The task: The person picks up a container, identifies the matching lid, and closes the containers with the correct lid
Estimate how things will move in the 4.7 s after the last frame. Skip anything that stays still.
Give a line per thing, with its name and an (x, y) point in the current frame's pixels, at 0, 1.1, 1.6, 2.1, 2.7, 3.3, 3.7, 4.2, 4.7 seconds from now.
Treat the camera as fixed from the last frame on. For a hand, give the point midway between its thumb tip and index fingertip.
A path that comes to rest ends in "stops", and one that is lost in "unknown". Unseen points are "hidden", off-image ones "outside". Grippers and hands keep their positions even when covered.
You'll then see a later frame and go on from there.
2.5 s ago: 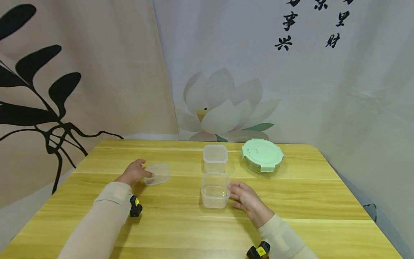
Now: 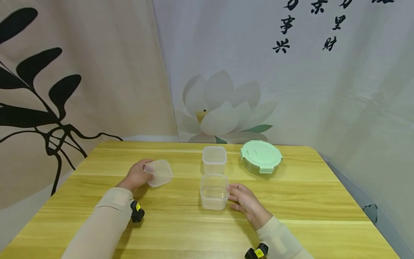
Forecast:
translucent square plastic lid: (158, 173) (169, 165) (175, 164) (184, 166) (193, 168) (208, 169) (215, 176) (218, 180) (215, 181)
left hand: (149, 170) (159, 159) (165, 162) (177, 164) (183, 168) (193, 170) (202, 178) (207, 184) (204, 181)
right hand: (224, 187) (233, 186) (235, 180) (234, 170) (229, 169) (223, 167) (217, 170) stops

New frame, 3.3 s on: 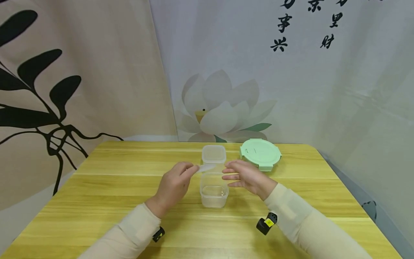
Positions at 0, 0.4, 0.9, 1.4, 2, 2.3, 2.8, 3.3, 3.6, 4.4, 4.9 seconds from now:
translucent square plastic lid: (207, 168) (214, 174) (216, 178) (214, 179) (216, 178) (216, 177) (215, 175) (214, 176) stops
left hand: (192, 169) (201, 176) (206, 182) (203, 179) (203, 183) (197, 170) (199, 168) (200, 168) (201, 169) (201, 171) (201, 172)
right hand: (222, 165) (216, 168) (215, 172) (214, 171) (220, 170) (221, 169) (222, 168) (221, 170) (221, 170) stops

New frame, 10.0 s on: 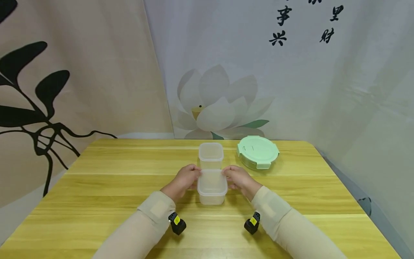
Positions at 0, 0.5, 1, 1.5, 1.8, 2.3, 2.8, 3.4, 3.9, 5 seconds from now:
translucent square plastic lid: (212, 182) (212, 182) (212, 182) (213, 182) (213, 182) (212, 182) (212, 183) (212, 182) (209, 180) (193, 173)
clear square plastic container: (212, 190) (212, 190) (212, 190) (213, 190) (213, 190) (212, 190) (212, 191) (212, 190) (209, 189) (193, 182)
left hand: (198, 172) (198, 171) (199, 178) (202, 181) (203, 181) (202, 182) (197, 180) (196, 182) (193, 181) (176, 174)
right hand: (218, 172) (218, 172) (221, 180) (220, 185) (219, 185) (219, 185) (220, 183) (221, 182) (218, 181) (203, 173)

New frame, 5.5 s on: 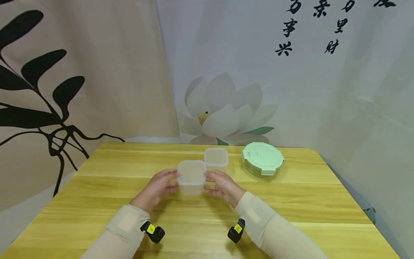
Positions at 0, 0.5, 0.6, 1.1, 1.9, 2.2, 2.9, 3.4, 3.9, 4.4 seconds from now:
translucent square plastic lid: (191, 172) (187, 167) (185, 166) (182, 163) (179, 159) (177, 157) stops
clear square plastic container: (191, 180) (186, 175) (185, 174) (182, 171) (179, 166) (177, 165) stops
left hand: (175, 173) (170, 169) (169, 168) (165, 164) (164, 160) (163, 159) (161, 157) (161, 157) (161, 157) (154, 157)
right hand: (201, 173) (196, 168) (195, 167) (191, 164) (188, 160) (186, 159) (183, 158) (183, 158) (183, 159) (185, 164)

